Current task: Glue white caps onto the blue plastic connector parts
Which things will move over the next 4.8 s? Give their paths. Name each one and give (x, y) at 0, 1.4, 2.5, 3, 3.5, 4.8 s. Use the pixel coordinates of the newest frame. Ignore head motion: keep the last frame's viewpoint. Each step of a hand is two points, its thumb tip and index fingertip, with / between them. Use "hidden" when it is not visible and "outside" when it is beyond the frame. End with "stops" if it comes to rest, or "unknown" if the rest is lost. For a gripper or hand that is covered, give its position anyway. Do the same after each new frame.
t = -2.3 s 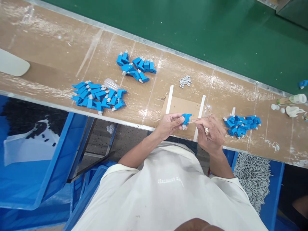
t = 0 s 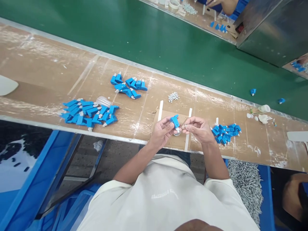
thin wooden glue stick: (185, 122) (180, 122) (184, 122) hidden hidden (181, 129)
blue plastic connector: (175, 121) (173, 122) (130, 91) hidden hidden hidden
blue plastic connector: (253, 92) (253, 92) (253, 92) (253, 92) (245, 69) (165, 122)
small white cap: (183, 128) (177, 128) hidden hidden hidden hidden
left hand: (176, 123)/(176, 118) (176, 126)/(174, 118) (139, 92)/(135, 87) (156, 115)/(153, 111) (155, 113)/(150, 109) (165, 120)/(165, 115)
right hand: (185, 127)/(184, 125) (175, 128)/(178, 128) (186, 127)/(183, 123) (226, 90)/(229, 93) (222, 76)/(221, 78) (177, 128)/(177, 129)

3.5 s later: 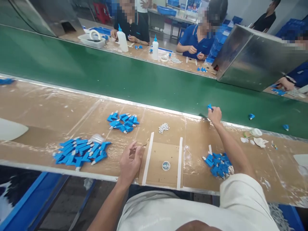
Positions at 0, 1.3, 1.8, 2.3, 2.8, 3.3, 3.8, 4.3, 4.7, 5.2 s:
thin wooden glue stick: hidden (167, 161) (166, 159) (168, 159) (165, 164) (165, 164) (164, 166) (167, 159) hidden hidden
blue plastic connector: (210, 107) (144, 158) (143, 158) (142, 162) (147, 168) (145, 168) (144, 168) (138, 160) (140, 160) (140, 158)
left hand: (140, 146)/(137, 141) (149, 153)/(152, 146) (148, 154)/(152, 146) (149, 158)/(154, 150) (156, 162)/(162, 160) (155, 163)/(162, 161) (155, 163)/(162, 161) (144, 156)/(150, 153) stops
right hand: (203, 106)/(203, 107) (164, 161)/(164, 161) (162, 159)/(162, 160) (169, 159)/(169, 161) (170, 164)/(168, 163) (168, 165)/(166, 164) (167, 166)/(165, 167) (169, 159)/(167, 157) (185, 137)/(184, 135) (163, 132)/(161, 133)

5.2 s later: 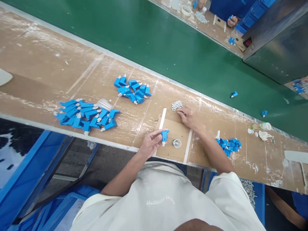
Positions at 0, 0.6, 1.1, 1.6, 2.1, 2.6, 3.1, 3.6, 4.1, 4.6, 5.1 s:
blue plastic connector: (165, 136) (164, 134) (166, 132) (171, 135) (169, 134) (168, 132) (173, 137) (173, 136) (170, 134) (170, 133) (173, 137)
left hand: (162, 136)/(167, 131) (161, 134)/(166, 129) (164, 133)/(168, 127) (170, 139)/(171, 129) (169, 137)/(169, 128) (167, 134)/(168, 127) (170, 138)/(176, 134) (170, 137)/(175, 133) (169, 138)/(169, 128) (171, 141)/(169, 128) (174, 145)/(173, 133)
right hand: (178, 111)/(175, 112) (176, 112)/(175, 114) (175, 137)/(175, 135) (174, 143)/(175, 140) (173, 142)/(175, 140) (178, 138)/(177, 137) (176, 141)/(176, 140) (176, 140)/(176, 141) (175, 141)/(174, 141) (171, 142)/(173, 141) (175, 147)/(178, 144)

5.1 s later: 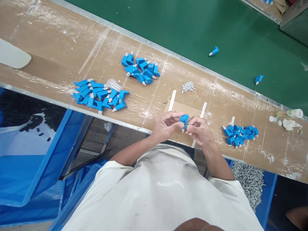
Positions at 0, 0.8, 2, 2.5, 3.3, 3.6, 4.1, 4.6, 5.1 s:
blue plastic connector: (184, 120) (147, 84) stops
blue plastic connector: (259, 79) (259, 79) (247, 71) (245, 96) (252, 121) (238, 134) (190, 118) (180, 117) (187, 123)
left hand: (186, 126)/(184, 116) (155, 96)/(153, 93) (158, 104)/(158, 104) (157, 105)/(155, 103) (177, 119)/(175, 112) (212, 133)/(212, 120) (182, 115)/(178, 113) (175, 115)/(173, 106) (180, 117)/(182, 115)
right hand: (186, 129)/(189, 127) (206, 100)/(209, 101) (252, 68)/(250, 72) (235, 96)/(237, 95) (240, 121)/(244, 114) (201, 135)/(212, 118) (186, 124)/(185, 121) (191, 125)/(186, 126) (198, 123)/(196, 125)

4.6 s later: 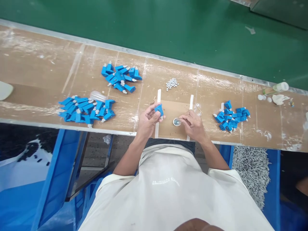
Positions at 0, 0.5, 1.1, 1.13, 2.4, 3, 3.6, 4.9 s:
thin wooden glue stick: (180, 119) (184, 117) (184, 119) (183, 119) (182, 117) hidden hidden (175, 110)
blue plastic connector: (159, 110) (166, 115) (173, 118) (173, 118) (162, 113) (160, 111) (160, 112) (165, 111)
left hand: (161, 112)/(160, 104) (165, 112)/(170, 111) (174, 117)/(177, 119) (174, 117)/(177, 119) (162, 112)/(167, 112) (160, 111)/(166, 110) (160, 111)/(166, 111) (165, 110)/(168, 104)
right hand: (180, 119)/(177, 121) (186, 115)/(186, 118) (190, 118)/(188, 118) (190, 119)/(187, 118) (185, 118)/(180, 117) (171, 89)/(168, 92) (173, 94)/(172, 94) (173, 117)/(175, 116)

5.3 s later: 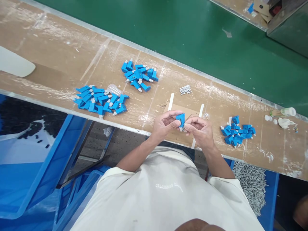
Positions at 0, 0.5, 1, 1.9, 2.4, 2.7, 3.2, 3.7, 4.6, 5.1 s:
thin wooden glue stick: (189, 117) (188, 119) hidden hidden hidden hidden (190, 127) (189, 128) (194, 125) (196, 128)
blue plastic connector: (235, 120) (235, 120) (235, 120) (237, 122) (230, 114) (197, 126) (175, 120) (177, 120) (185, 125) (188, 128)
left hand: (181, 122)/(182, 114) (182, 123)/(181, 115) (185, 128)/(184, 119) (174, 115)/(170, 112) (192, 130)/(191, 124) (193, 129)/(189, 114) (173, 117)/(172, 108) (175, 118)/(173, 113) (183, 122)/(182, 120) (187, 125)/(186, 124)
right hand: (184, 126)/(185, 126) (182, 128)/(185, 126) (183, 129)/(185, 126) (235, 122)/(237, 118) (220, 118)/(221, 115) (187, 133)/(188, 124) (186, 126)/(185, 125) (188, 129)/(182, 130) (197, 123)/(196, 123) (202, 128)/(197, 127)

